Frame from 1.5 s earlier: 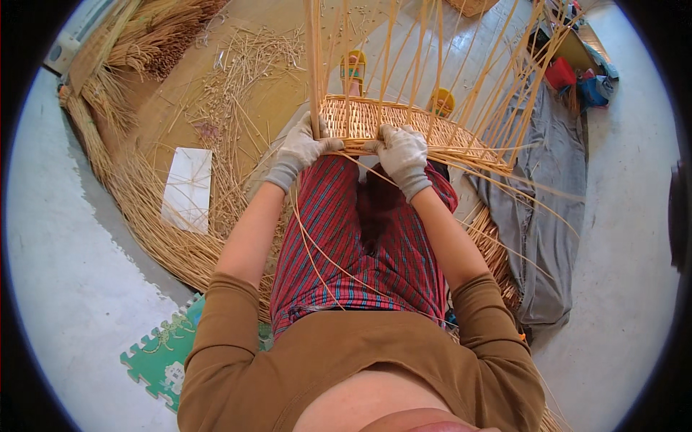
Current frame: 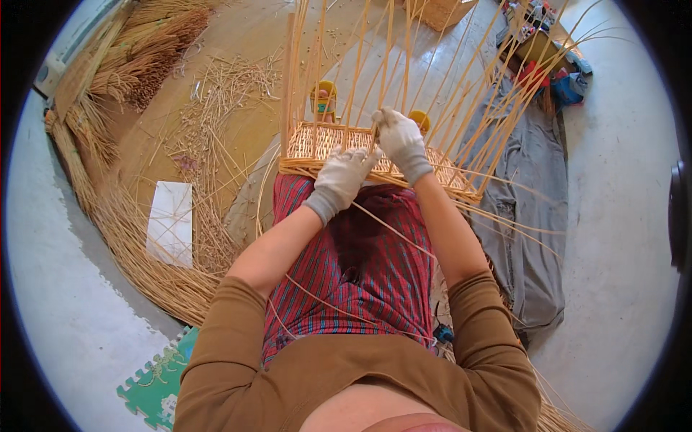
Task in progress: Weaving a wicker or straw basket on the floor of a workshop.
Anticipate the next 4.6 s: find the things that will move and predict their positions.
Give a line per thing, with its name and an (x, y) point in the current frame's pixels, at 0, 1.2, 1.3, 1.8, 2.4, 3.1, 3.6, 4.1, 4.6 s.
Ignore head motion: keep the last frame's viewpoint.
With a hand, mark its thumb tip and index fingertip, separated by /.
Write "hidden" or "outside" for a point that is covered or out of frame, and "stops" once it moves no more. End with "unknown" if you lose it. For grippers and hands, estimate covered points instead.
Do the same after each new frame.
partly woven wicker basket with upright stakes: (373, 151) (360, 150) (358, 149) (359, 149) (367, 152) (365, 151) (360, 145) (371, 153) (370, 150)
left hand: (363, 178)/(377, 152) (353, 158)/(349, 156) (354, 159)/(349, 157) (362, 180)/(372, 163) (357, 176)/(371, 163) (364, 168)/(366, 160) (358, 165)/(359, 158) (353, 162)/(352, 161) (355, 165)/(358, 155)
right hand: (380, 123)/(378, 113) (377, 108)/(373, 76) (382, 121)/(378, 89) (370, 99)/(367, 111) (415, 133)/(428, 116) (415, 140)/(435, 105) (404, 111)/(448, 82) (367, 101)/(370, 74) (415, 145)/(421, 140)

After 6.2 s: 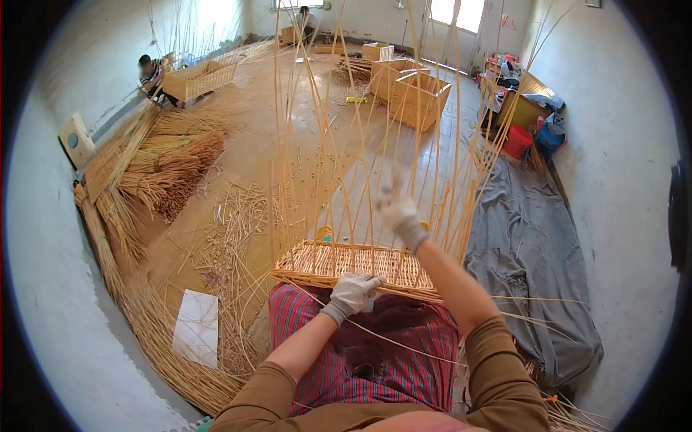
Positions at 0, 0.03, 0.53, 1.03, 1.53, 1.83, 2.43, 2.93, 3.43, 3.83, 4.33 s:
left hand: (373, 292)/(383, 278) (373, 292)/(383, 278) (365, 283)/(377, 272) (376, 270)/(375, 263) (389, 288)/(398, 276) (389, 291)/(390, 286) (389, 273)/(387, 271) (400, 293)/(410, 281) (406, 287)/(413, 278) (415, 293)/(427, 280) (420, 289)/(422, 285)
right hand: (373, 208)/(386, 180) (377, 193)/(395, 161) (371, 267)/(373, 266) (380, 231)/(384, 203) (390, 235)/(388, 232) (396, 246)/(396, 244) (409, 255)/(408, 231) (402, 211)/(393, 219) (446, 272)/(452, 260) (452, 264)/(454, 249) (429, 243)/(425, 242)

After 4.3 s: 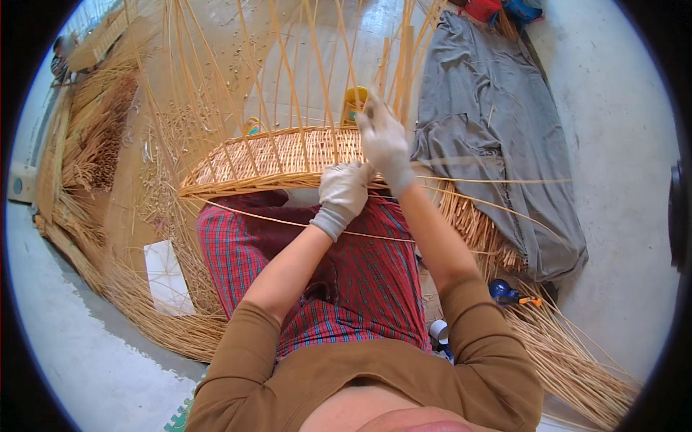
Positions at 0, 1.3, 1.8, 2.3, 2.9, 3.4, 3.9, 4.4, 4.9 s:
partly woven wicker basket with upright stakes: (290, 157) (287, 172) (299, 173) (280, 184) (305, 168) (294, 163) (296, 172) (304, 169) (304, 172)
left hand: (365, 176)/(368, 169) (355, 208)/(358, 206) (352, 228)/(352, 210) (326, 244)/(317, 225) (334, 277)/(328, 258) (245, 196)/(244, 184) (258, 199)/(256, 189) (262, 200)/(258, 192) (267, 202)/(263, 187)
right hand: (364, 116)/(361, 115) (370, 228)/(363, 220) (371, 226)/(373, 205) (373, 195)/(382, 154) (409, 200)/(416, 187) (367, 177)/(363, 159) (315, 219)/(308, 199) (349, 200)/(339, 193) (221, 132)/(217, 124)

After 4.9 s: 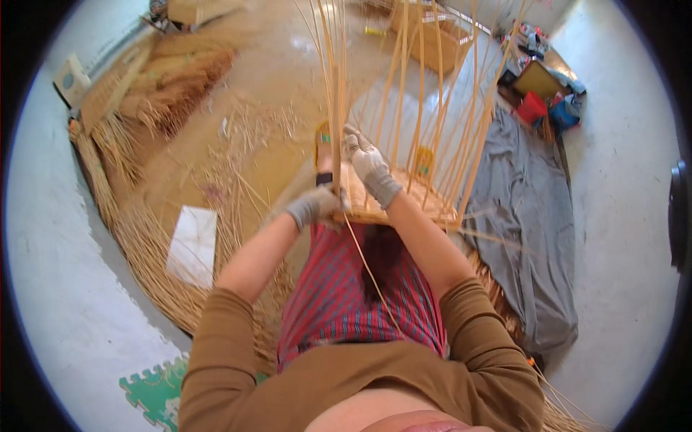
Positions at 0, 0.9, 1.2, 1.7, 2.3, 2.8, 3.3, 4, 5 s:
left hand: (353, 208)/(349, 196) (350, 206)/(350, 202) (350, 205)/(351, 201) (348, 199)/(345, 197) (346, 203)/(344, 202) (350, 198)/(342, 198) (364, 215)/(363, 194) (368, 218)/(375, 205) (362, 217)/(380, 195)
right hand: (350, 137)/(344, 130) (411, 221)/(397, 229) (390, 197)/(397, 177) (374, 201)/(389, 163) (361, 221)/(362, 194) (383, 151)/(385, 124) (392, 161)/(391, 166) (416, 222)/(415, 220) (389, 123)/(398, 86)

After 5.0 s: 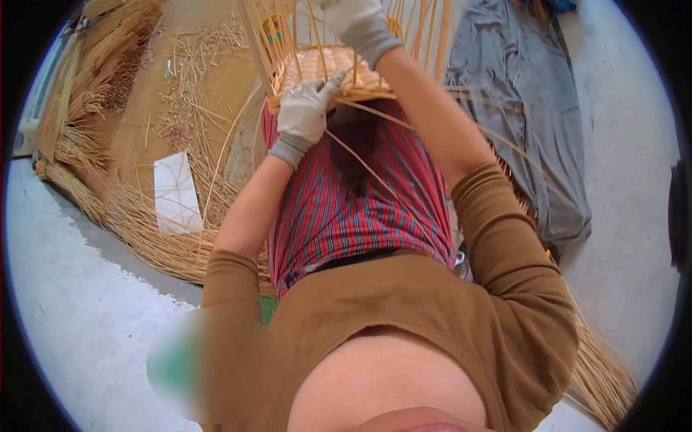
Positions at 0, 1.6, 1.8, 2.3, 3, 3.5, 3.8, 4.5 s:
partly woven wicker basket with upright stakes: (346, 73) (347, 5) (351, 4) (352, 63) (335, 68) stops
left hand: (328, 104)/(342, 73) (327, 9)/outside (323, 0)/outside (352, 95)/(359, 65) (343, 103)/(352, 84) (357, 108)/(359, 70) (370, 99)/(378, 83) (369, 103)/(380, 74)
right hand: outside (354, 10)/outside (370, 1)/outside (373, 65)/(383, 40) (339, 30)/(340, 23) (374, 22)/outside (399, 52)/(394, 43) (407, 39)/(419, 12)

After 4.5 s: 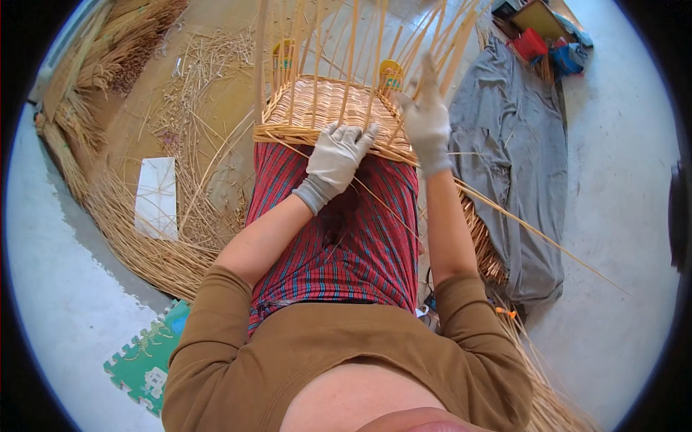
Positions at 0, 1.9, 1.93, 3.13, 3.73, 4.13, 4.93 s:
partly woven wicker basket with upright stakes: (337, 111) (347, 111) (347, 110) (281, 127) (326, 109) stops
left hand: (358, 152)/(374, 125) (375, 157)/(390, 131) (383, 155)/(395, 132) (287, 185)/(284, 169) (259, 131)/(259, 119) (264, 133)/(262, 123) (266, 134)/(265, 124)
right hand: (408, 95)/(426, 69) (393, 173)/(407, 160) (395, 173)/(407, 160) (355, 141)/(350, 124) (312, 152)/(313, 127) (287, 91)/(288, 76) (337, 158)/(333, 147)

